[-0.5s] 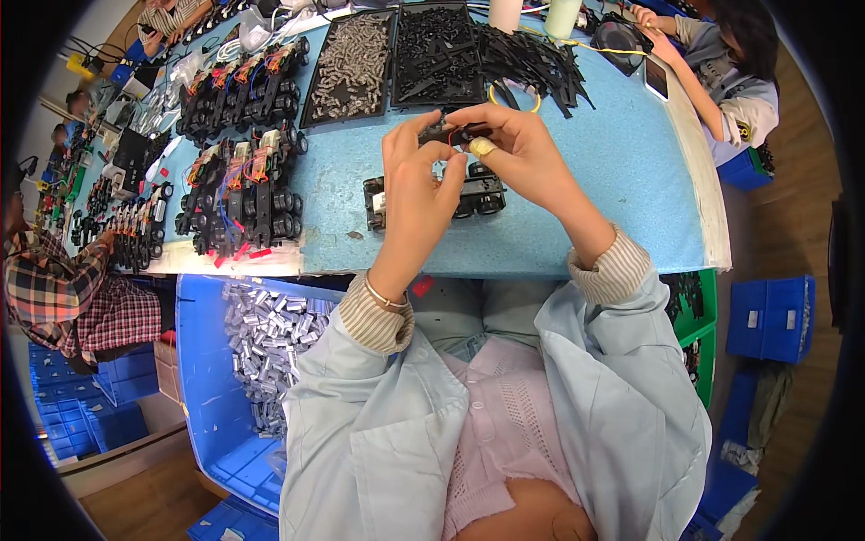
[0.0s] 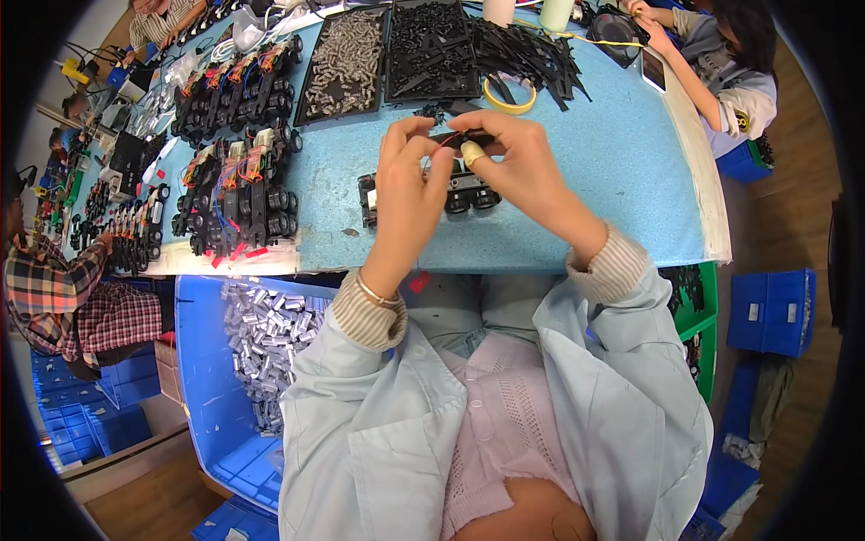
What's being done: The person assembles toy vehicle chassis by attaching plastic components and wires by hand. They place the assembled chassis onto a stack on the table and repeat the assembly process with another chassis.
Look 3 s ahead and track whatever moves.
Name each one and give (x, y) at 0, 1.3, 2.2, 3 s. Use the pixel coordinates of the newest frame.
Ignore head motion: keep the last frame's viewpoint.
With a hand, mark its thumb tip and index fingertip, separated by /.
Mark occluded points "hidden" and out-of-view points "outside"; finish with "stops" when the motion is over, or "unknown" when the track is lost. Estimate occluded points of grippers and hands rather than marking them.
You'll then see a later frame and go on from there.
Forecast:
black wheeled toy truck chassis: (435, 195) (435, 195) (425, 195) (415, 211)
long black plastic part with wires: (457, 139) (442, 170) (467, 230) (465, 252)
left hand: (439, 150)/(432, 160) (424, 170)/(424, 167) (430, 224)/(430, 220) (427, 240)/(429, 234)
right hand: (470, 143)/(452, 118) (490, 162)/(483, 143) (561, 158)/(552, 152) (459, 192)/(480, 195)

